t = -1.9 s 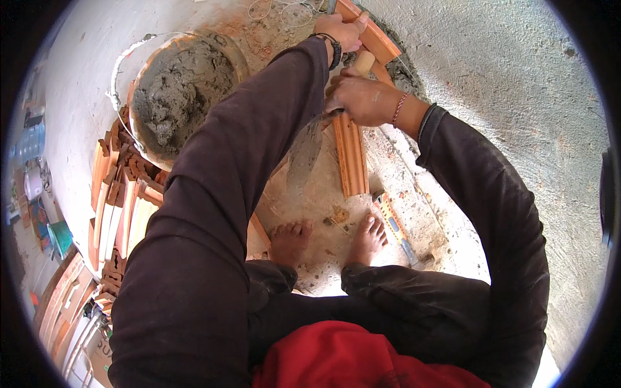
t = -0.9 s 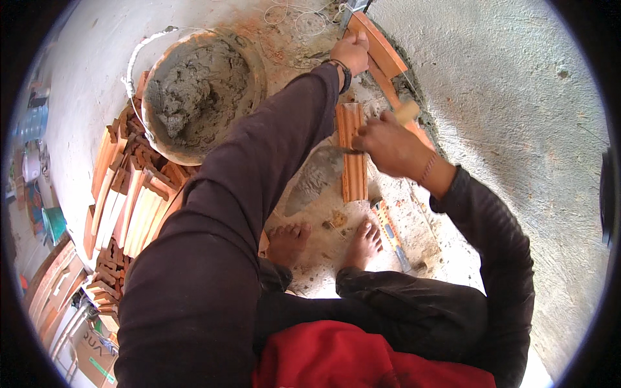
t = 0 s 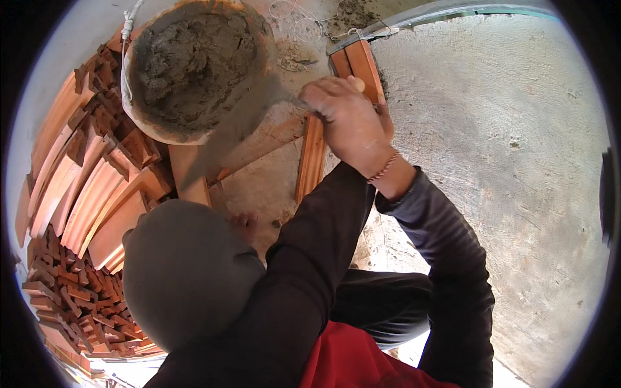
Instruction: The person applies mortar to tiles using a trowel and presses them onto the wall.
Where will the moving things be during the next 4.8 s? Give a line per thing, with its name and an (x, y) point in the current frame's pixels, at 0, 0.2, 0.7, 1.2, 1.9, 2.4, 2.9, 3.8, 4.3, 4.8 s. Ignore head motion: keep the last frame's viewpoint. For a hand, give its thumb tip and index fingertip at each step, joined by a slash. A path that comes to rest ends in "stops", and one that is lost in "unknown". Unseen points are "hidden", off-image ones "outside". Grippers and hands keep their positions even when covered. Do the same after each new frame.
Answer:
metal trowel with wooden handle: (262, 100) (266, 128) (288, 129) (298, 137) (288, 146) (290, 143) (291, 136) (290, 128) stops
left hand: (382, 103)/(368, 98) (385, 103)/(361, 98) (392, 103)/(360, 95) (401, 104)/(364, 101) (410, 116)/(359, 100) (412, 120)/(360, 104) (411, 120)/(361, 104) (418, 120)/(365, 100) (416, 119)/(360, 100) (408, 122)/(365, 106)
right hand: (322, 109)/(305, 96) (321, 123)/(303, 117) (334, 114)/(315, 109) (343, 123)/(323, 119) (336, 133)/(316, 127) (332, 132)/(312, 126) (342, 127)/(317, 120) (339, 117)/(318, 113) (341, 119)/(317, 114) (343, 128)/(321, 120)

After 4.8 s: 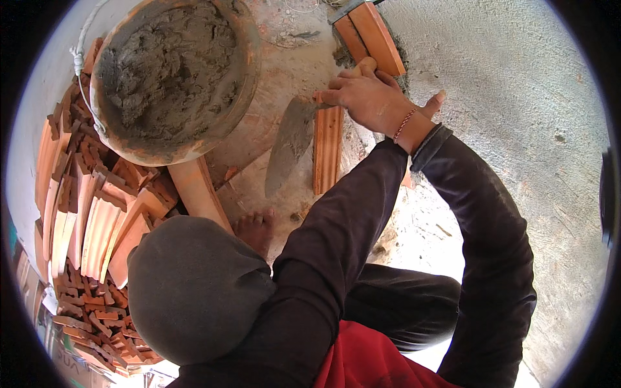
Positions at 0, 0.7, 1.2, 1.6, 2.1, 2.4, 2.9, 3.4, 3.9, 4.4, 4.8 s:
metal trowel with wooden handle: (299, 116) (289, 115) (289, 118) (368, 165) (363, 174) (368, 176) (371, 156) (360, 145) (338, 138) (333, 138) (338, 142)
left hand: (430, 93)/(379, 77) (414, 97)/(381, 82) (351, 143)/(336, 131) (326, 61)/(323, 52) (360, 45)/(354, 42) (374, 74)/(367, 60) (368, 107)/(354, 101) (223, 335)/(228, 321) (227, 332)/(239, 314) (275, 230)/(268, 222) (269, 234)/(269, 223)
right hand: (356, 106)/(329, 99) (345, 103)/(326, 98) (346, 155)/(337, 133) (381, 203)/(381, 199) (371, 211)/(371, 207) (374, 208)/(374, 205) (377, 190)/(376, 189) (372, 174)/(371, 180) (347, 163)/(347, 165) (345, 175)/(344, 176) (353, 185)/(351, 185)

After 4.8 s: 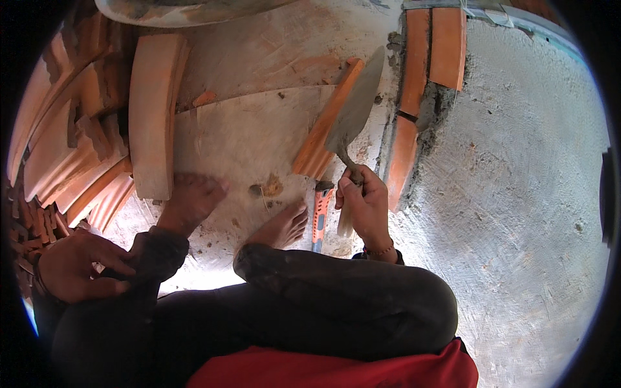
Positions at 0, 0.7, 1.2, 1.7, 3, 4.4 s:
metal trowel with wooden handle: (347, 124) (343, 126) (363, 177) (360, 229) (363, 235) (382, 219)
left hand: (215, 199)/(220, 186) (159, 314)/(152, 267) (402, 44)/(394, 9) (418, 69)/(426, 29) (415, 120)/(427, 76) (261, 237)/(274, 245)
right hand: (341, 180)/(339, 179) (337, 183)/(336, 180) (345, 224)/(345, 223) (342, 264)/(342, 265) (346, 268)/(345, 270) (366, 259)/(367, 261)

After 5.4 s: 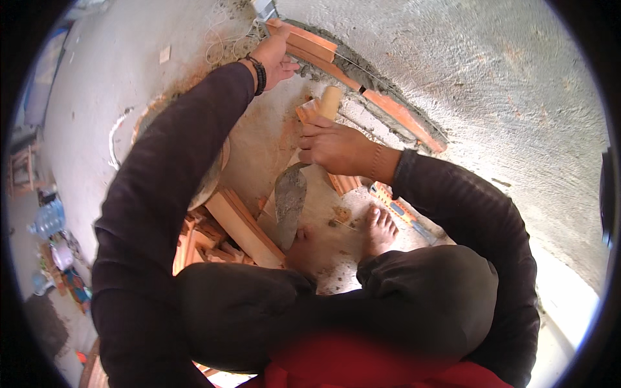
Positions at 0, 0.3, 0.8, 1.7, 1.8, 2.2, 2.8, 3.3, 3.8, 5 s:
metal trowel with wooden handle: (291, 182) (282, 165) (280, 155) (278, 153) (282, 154) (277, 149) (280, 149) (274, 153) (282, 174) (275, 142)
left hand: (285, 24)/(281, 44) (284, 20)/(301, 37) (293, 24)/(301, 37) (268, 12)/(301, 33) (269, 12)/(300, 33) (269, 10)/(303, 32) (268, 10)/(304, 33) (263, 12)/(299, 33) (260, 22)/(288, 42) (248, 24)/(284, 35)
right hand: (319, 160)/(312, 160) (302, 144)/(297, 145) (301, 130)/(299, 131) (304, 126)/(300, 128) (304, 127)/(300, 130) (306, 123)/(301, 125) (306, 125)/(302, 126) (304, 122)/(300, 123) (316, 150)/(311, 152) (295, 113)/(293, 115)

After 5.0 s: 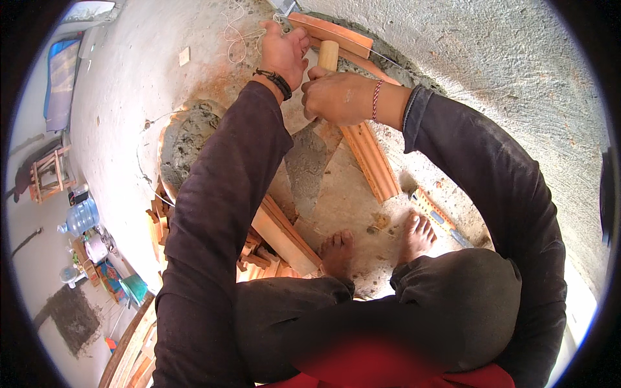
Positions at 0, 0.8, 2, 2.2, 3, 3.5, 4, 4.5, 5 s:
metal trowel with wooden handle: (308, 147) (298, 139) (312, 152) (314, 150) (398, 180) (386, 121) (416, 143) (442, 138) (426, 109)
left hand: (265, 21)/(307, 29) (260, 17)/(307, 22) (262, 15)/(308, 24) (264, 14)/(311, 23) (326, 43)/(342, 50) (299, 54)/(304, 55) (318, 60)/(324, 59) (347, 79)/(344, 74) (348, 84)/(344, 78)
right hand: (327, 115)/(325, 118) (319, 106)/(313, 111) (338, 123)/(330, 125) (339, 122)/(332, 123) (427, 201)/(432, 199) (406, 142)/(406, 158) (434, 158)/(433, 175) (462, 161)/(468, 165) (450, 131)/(459, 134)

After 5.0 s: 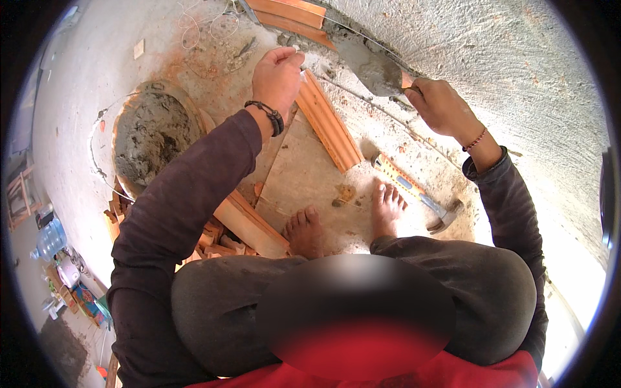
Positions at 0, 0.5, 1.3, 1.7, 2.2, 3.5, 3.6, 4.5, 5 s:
metal trowel with wooden handle: (382, 75) (381, 77) (395, 104) (193, 81) (161, 135) (159, 133) (165, 146) (246, 127) (387, 143)
left hand: (301, 54)/(297, 51) (307, 57)/(301, 53) (363, 176)/(358, 171) (347, 214)/(343, 207) (351, 212)/(346, 206) (355, 205)/(350, 201) (355, 205)/(350, 201) (349, 217)/(345, 212) (342, 216)/(336, 216)
right hand: (408, 93)/(418, 97) (407, 100)/(413, 105) (431, 138)/(438, 138) (276, 97)/(257, 84) (183, 112)/(184, 106) (164, 112)/(165, 84) (170, 127)/(173, 97) (306, 138)/(314, 119) (447, 160)/(447, 162)

